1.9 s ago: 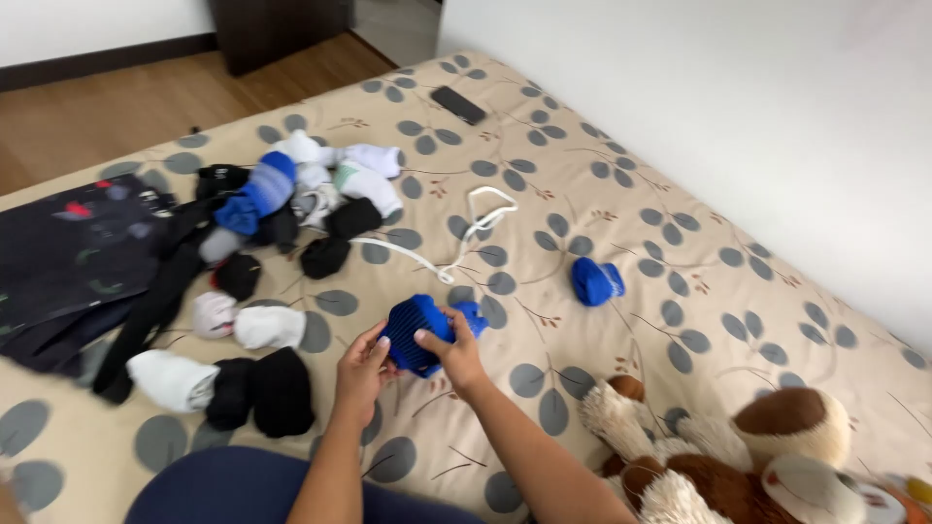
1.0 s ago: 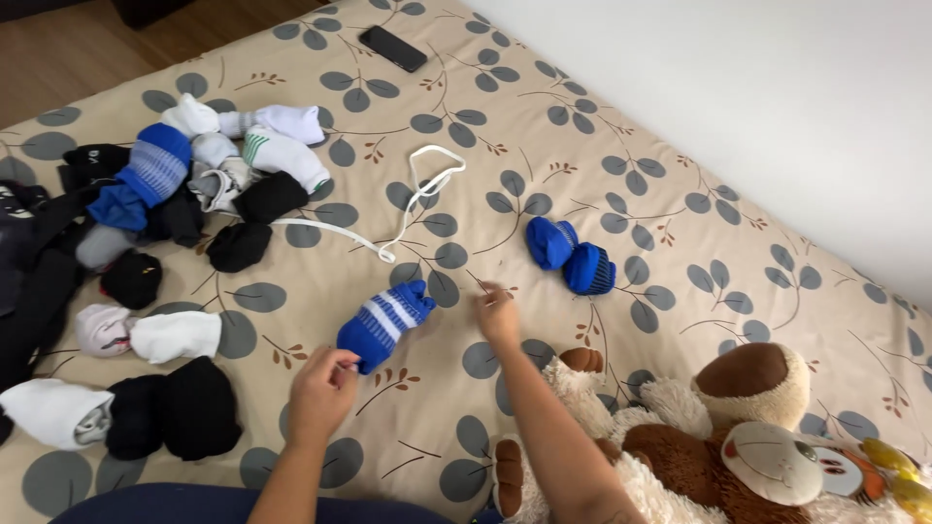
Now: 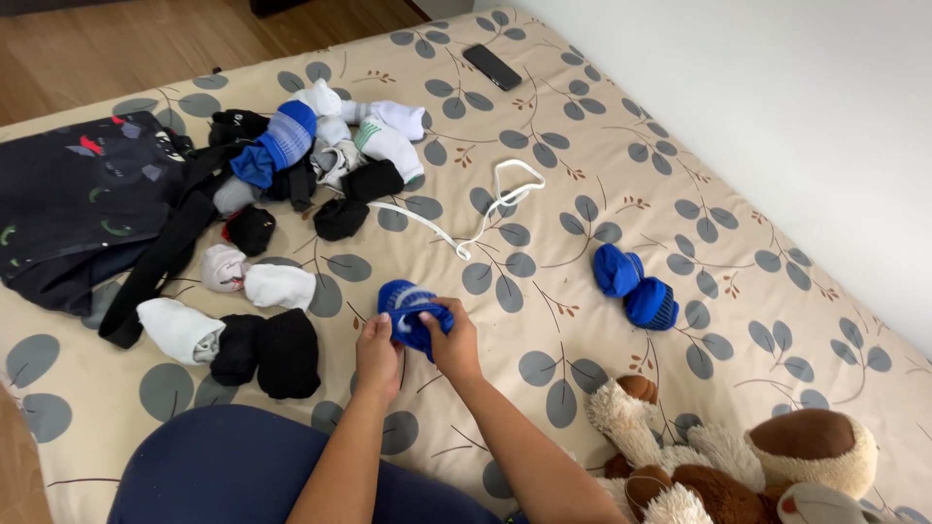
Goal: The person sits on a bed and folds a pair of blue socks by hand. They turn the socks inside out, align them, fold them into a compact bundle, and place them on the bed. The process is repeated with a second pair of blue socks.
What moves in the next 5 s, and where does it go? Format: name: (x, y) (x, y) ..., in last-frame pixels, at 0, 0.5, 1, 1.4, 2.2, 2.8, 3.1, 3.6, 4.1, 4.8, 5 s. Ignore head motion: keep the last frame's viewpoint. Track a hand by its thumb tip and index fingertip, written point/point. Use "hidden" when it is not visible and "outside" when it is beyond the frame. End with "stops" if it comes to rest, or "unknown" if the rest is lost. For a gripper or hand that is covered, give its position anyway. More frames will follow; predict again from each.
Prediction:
pair of long blue socks with white stripes: (414, 316) (456, 331) (430, 312) (434, 333) (433, 296) (388, 302) (383, 299) (390, 303) (400, 301) (388, 310) (389, 308)
left hand: (384, 313)/(394, 313) (419, 312)/(421, 317) (381, 304)/(381, 313) (386, 310)/(386, 319) (320, 296)/(286, 296) (312, 324)/(288, 300) (353, 334)/(356, 305) (440, 367)/(430, 318) (407, 344)/(403, 348) (405, 337)/(401, 345) (407, 334)/(404, 340)
right hand: (422, 310)/(432, 300) (475, 288)/(467, 304) (499, 279)/(488, 296) (436, 356)/(427, 316) (508, 313)/(533, 283) (543, 312)/(538, 306) (448, 338)/(464, 305) (517, 325)/(518, 298) (402, 374)/(402, 346) (424, 337)/(425, 335) (472, 314)/(473, 298)

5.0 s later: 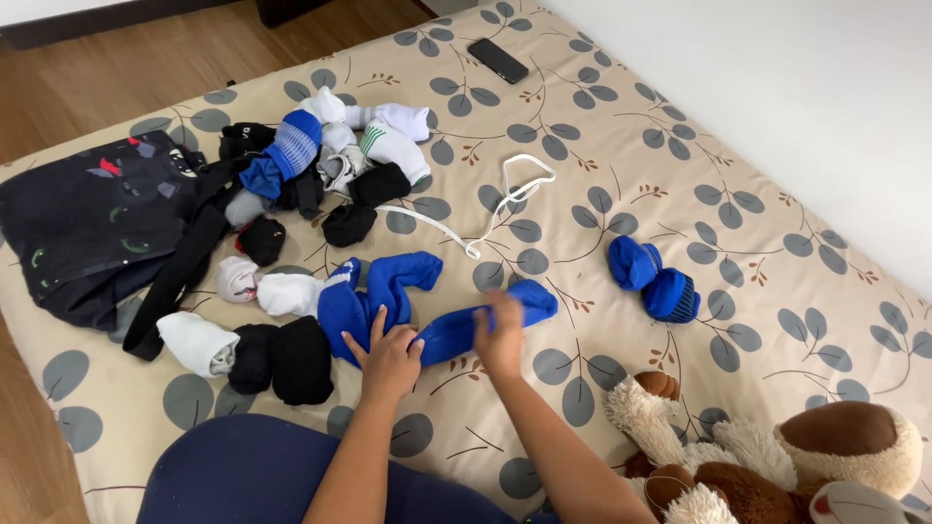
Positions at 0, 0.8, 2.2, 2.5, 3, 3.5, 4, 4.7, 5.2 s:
pair of long blue socks with white stripes: (393, 310) (401, 314) (410, 309) (408, 303) (403, 317) (406, 317) (405, 317) (406, 325) (407, 326)
left hand: (419, 334)/(416, 339) (429, 333)/(432, 330) (423, 339)/(432, 342) (437, 333)/(424, 317) (448, 340)/(454, 325) (451, 344)/(459, 328) (449, 337)/(456, 333) (446, 321)/(435, 324) (434, 324)/(442, 323)
right hand: (482, 311)/(483, 296) (474, 295)/(489, 266) (500, 292)/(507, 239) (476, 313)/(475, 314) (451, 343)/(451, 325) (535, 282)/(517, 295) (470, 315)/(460, 315) (443, 334)/(446, 310) (544, 288)/(538, 301)

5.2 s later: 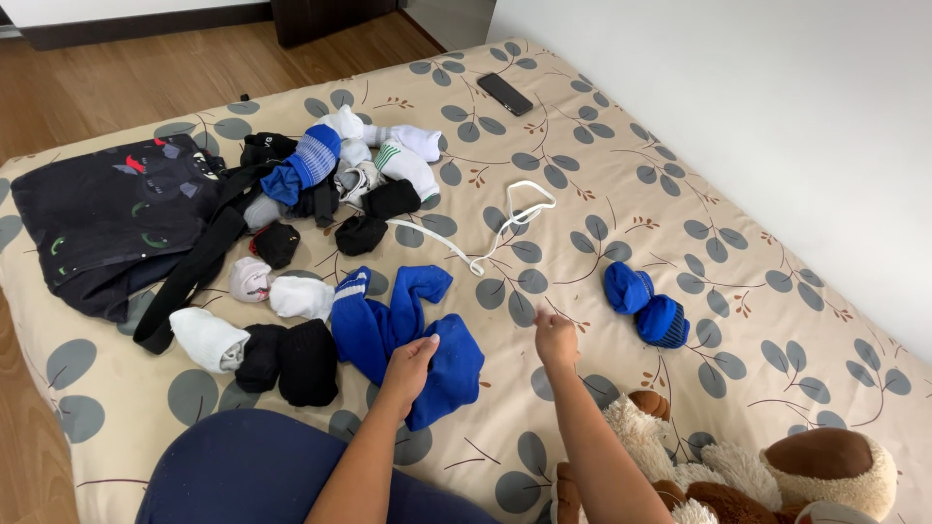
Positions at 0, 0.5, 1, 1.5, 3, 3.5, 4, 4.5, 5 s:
pair of long blue socks with white stripes: (409, 338) (407, 338) (408, 332) (409, 330) (423, 352) stops
left hand: (436, 336)/(443, 336) (437, 336)/(441, 338) (445, 344)/(457, 340) (447, 339)/(447, 342) (428, 321)/(423, 320) (416, 319)/(419, 322) (417, 324)/(417, 332) (413, 322)/(413, 327) (408, 321)/(411, 324)
right hand: (542, 308)/(536, 322) (464, 339)/(464, 342) (516, 306)/(509, 314) (523, 319)/(519, 312) (443, 320)/(451, 303) (432, 328)/(432, 326) (433, 343)/(436, 329) (507, 308)/(499, 328) (470, 317)/(465, 319)

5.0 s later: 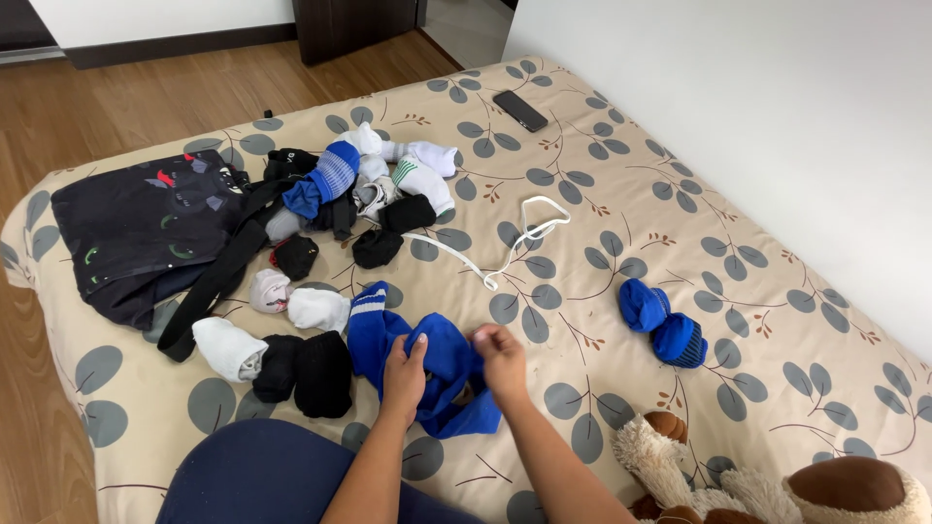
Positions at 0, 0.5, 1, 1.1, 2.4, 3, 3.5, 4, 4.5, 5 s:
pair of long blue socks with white stripes: (437, 368) (420, 363) (429, 260) (404, 262) (425, 277) (441, 282) (437, 297) (475, 348) (447, 377) (443, 366)
left hand: (419, 335)/(422, 337) (477, 394)/(468, 331) (369, 277)/(348, 271) (358, 230)/(347, 207) (408, 260)/(400, 240) (409, 276)/(402, 255) (406, 279)/(400, 258) (436, 369)/(432, 332) (419, 366)/(426, 342) (416, 371)/(423, 377)
right hand: (480, 332)/(476, 334) (453, 368)/(465, 348) (540, 253)/(554, 235) (494, 300)/(490, 285) (576, 306)/(595, 280) (547, 332)/(552, 310) (510, 291)/(529, 280) (521, 348)/(503, 327) (488, 380)/(476, 385) (488, 347)/(489, 334)

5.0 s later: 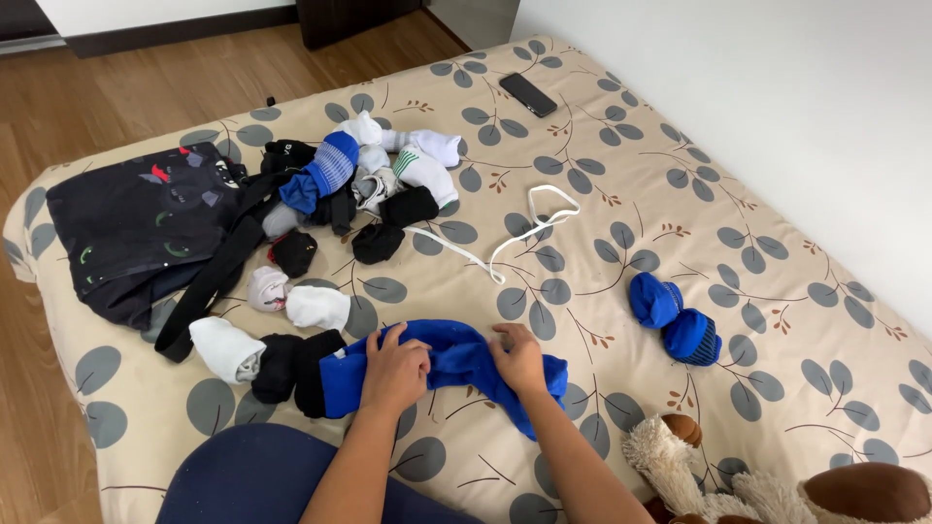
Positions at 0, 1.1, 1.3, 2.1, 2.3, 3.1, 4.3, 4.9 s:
pair of long blue socks with white stripes: (447, 360) (446, 361) (450, 361) (451, 364) (453, 365) (446, 377) (476, 310) (492, 304)
left hand: (419, 365)/(426, 371) (427, 372)/(425, 380) (424, 374)/(418, 381) (442, 368)/(443, 352) (440, 371)/(444, 357) (439, 372)/(433, 350) (414, 322)/(406, 307) (432, 376)/(432, 363)
right hand: (493, 340)/(494, 327) (453, 376)/(450, 369) (471, 354)/(467, 359) (465, 368)/(458, 362) (464, 374)/(464, 364) (444, 418)/(444, 343) (419, 374)/(418, 363) (445, 347)/(442, 345)

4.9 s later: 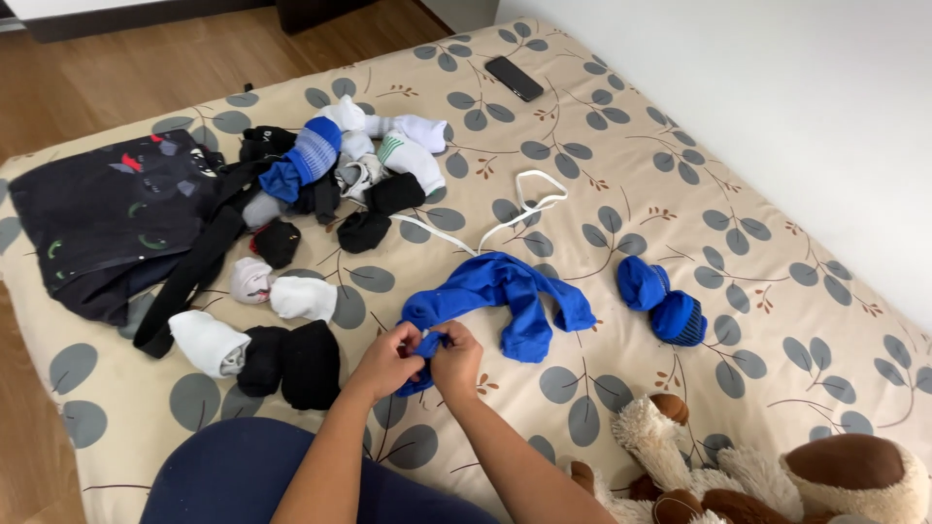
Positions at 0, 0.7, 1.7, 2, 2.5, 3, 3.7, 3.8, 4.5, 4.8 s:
pair of long blue socks with white stripes: (481, 291) (478, 291) (442, 295) (482, 317) (471, 326) (468, 326) (468, 328) (469, 327) (469, 330) (464, 333)
left hand: (422, 364)/(422, 351) (408, 339)/(415, 346) (405, 232)/(384, 237) (520, 299)/(498, 290) (475, 279)/(480, 295) (461, 283)/(464, 274) (473, 316)/(467, 315) (462, 324)/(456, 322) (479, 297)/(473, 290) (453, 282)/(449, 284)
right hand: (434, 334)/(431, 333) (514, 342)/(544, 304) (588, 273)/(593, 282) (526, 266)/(513, 259) (518, 290)/(503, 299) (501, 313)/(517, 310) (494, 326)/(516, 330) (500, 329)/(527, 335) (513, 303)/(527, 307) (474, 348)/(483, 294)

